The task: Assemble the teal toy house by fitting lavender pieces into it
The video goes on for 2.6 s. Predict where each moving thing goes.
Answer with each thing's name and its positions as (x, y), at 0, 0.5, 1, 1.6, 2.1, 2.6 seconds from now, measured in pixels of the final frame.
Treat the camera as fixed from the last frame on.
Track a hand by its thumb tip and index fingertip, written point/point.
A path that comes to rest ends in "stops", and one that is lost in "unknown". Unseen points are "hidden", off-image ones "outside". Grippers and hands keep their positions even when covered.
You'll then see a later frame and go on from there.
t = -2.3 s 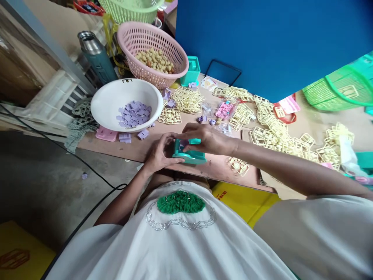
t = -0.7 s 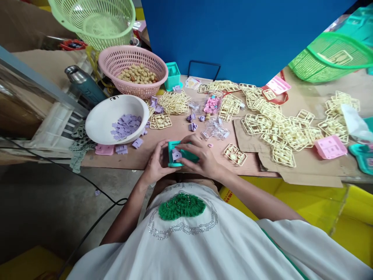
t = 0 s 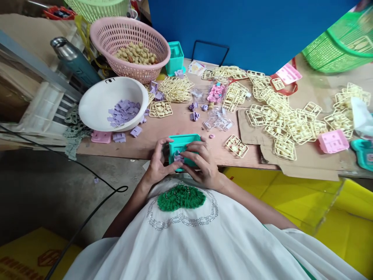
teal toy house: (184, 152) (184, 151) (185, 147) (185, 143) (185, 146) hidden
lavender block piece: (178, 158) (180, 158) (179, 147) (177, 141) (179, 143) (197, 132)
left hand: (182, 163)/(172, 143) (182, 161)/(171, 144) (178, 150)/(170, 137) (176, 146)/(170, 133) unknown
right hand: (182, 166)/(177, 157) (183, 164)/(179, 153) (182, 151)/(179, 139) (181, 148)/(178, 137) (178, 149)/(176, 138) (200, 137)/(200, 136)

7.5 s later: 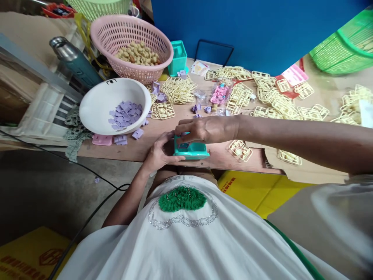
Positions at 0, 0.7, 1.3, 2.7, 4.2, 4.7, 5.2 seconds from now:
lavender block piece: (184, 143) (182, 142) (181, 140) (184, 146) (184, 143) (184, 143) (186, 150)
left hand: (185, 159)/(180, 135) (184, 160)/(180, 133) (184, 159)/(181, 137) (184, 159)/(177, 132) (184, 159)/(177, 132) (184, 159)/(177, 133) (187, 166)/(178, 135)
right hand: (184, 142)/(179, 148) (183, 145)/(178, 152) (180, 143)/(174, 154) (181, 146)/(177, 139) (187, 144)/(180, 132) (183, 148)/(178, 138) (189, 158)/(184, 143)

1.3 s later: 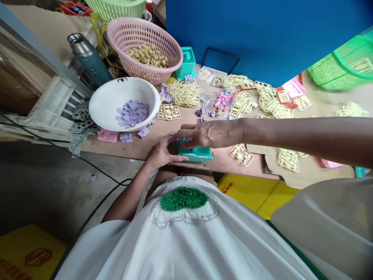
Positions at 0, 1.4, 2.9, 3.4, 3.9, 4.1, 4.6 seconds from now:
teal toy house: (194, 150) (195, 148) (197, 150) (195, 149) (199, 152) (200, 155) (202, 158)
lavender block piece: (188, 141) (190, 146) (191, 143) (191, 144) (194, 150) (192, 156) (195, 162)
left hand: (190, 160)/(187, 138) (189, 160)/(183, 134) (189, 160)/(183, 133) (189, 160)/(183, 134) (192, 167)/(184, 136) (193, 163)/(186, 137) (196, 166)/(188, 146)
right hand: (188, 143)/(181, 154) (188, 147)/(184, 140) (195, 145)/(187, 133) (190, 148)/(185, 138) (196, 159)/(191, 144) (197, 164)/(191, 151) (199, 170)/(197, 153)

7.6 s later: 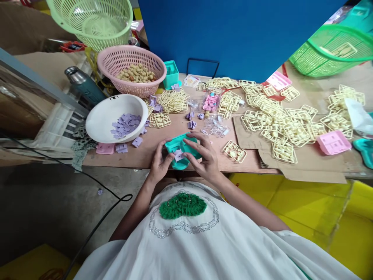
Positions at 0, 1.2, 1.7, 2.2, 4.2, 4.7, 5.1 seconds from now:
teal toy house: (183, 151) (185, 145) (176, 143) (177, 143) (178, 137) (178, 140) (178, 142)
lavender block piece: (178, 156) (188, 154) (193, 145) (188, 147) (195, 150) stops
left hand: (173, 154)/(170, 141) (184, 158)/(176, 155) (169, 148)/(165, 145) (172, 146)/(169, 147) (182, 150)/(166, 137) (183, 151)/(166, 135) (184, 153)/(166, 135)
right hand: (185, 153)/(181, 141) (188, 157)/(187, 154) (192, 149)/(196, 146) (187, 152)/(188, 145) (172, 107)/(183, 119) (133, 119)/(134, 122) (123, 131)/(124, 127)

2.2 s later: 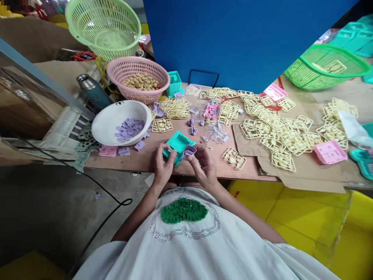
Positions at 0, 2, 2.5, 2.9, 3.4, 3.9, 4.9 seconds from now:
teal toy house: (178, 148) (179, 142) (179, 145) (179, 147) (178, 145) (172, 152) (175, 147)
lavender block piece: (189, 152) (197, 155) stops
small flat lavender piece: hidden hidden hidden hidden (134, 114) (155, 141) hidden
left hand: (173, 151)/(170, 152) (183, 154)/(168, 142) (183, 156)/(168, 140) (185, 158)/(168, 140) (180, 161)/(166, 137) (158, 145)/(161, 142) (184, 154)/(166, 141)
right hand: (188, 156)/(189, 149) (176, 113)/(185, 125) (137, 123)/(138, 126) (126, 134)/(127, 130) (135, 114)/(134, 117) (164, 142)/(148, 141) (175, 141)/(177, 143)

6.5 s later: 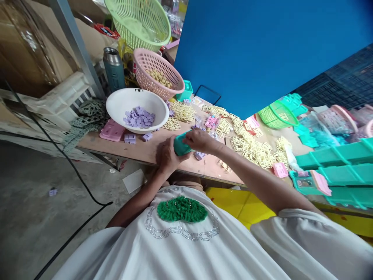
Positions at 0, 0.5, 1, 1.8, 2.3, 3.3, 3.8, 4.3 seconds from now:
lavender block piece: (200, 155) (200, 155) (200, 155) (207, 146) (199, 137) (198, 138) (186, 139) (182, 142)
left hand: (192, 151)/(179, 137) (192, 151)/(179, 138) (181, 154)/(175, 132) (187, 145)/(181, 140) (184, 145)/(184, 137) (185, 145)/(182, 137) (186, 155)/(179, 133) (184, 155)/(178, 134)
right hand: (184, 140)/(187, 145) (184, 140)/(185, 145) (203, 151)/(200, 151) (208, 154)/(203, 140) (199, 142)/(194, 130) (199, 140)/(195, 132) (186, 143)/(182, 133) (181, 144)/(175, 139)

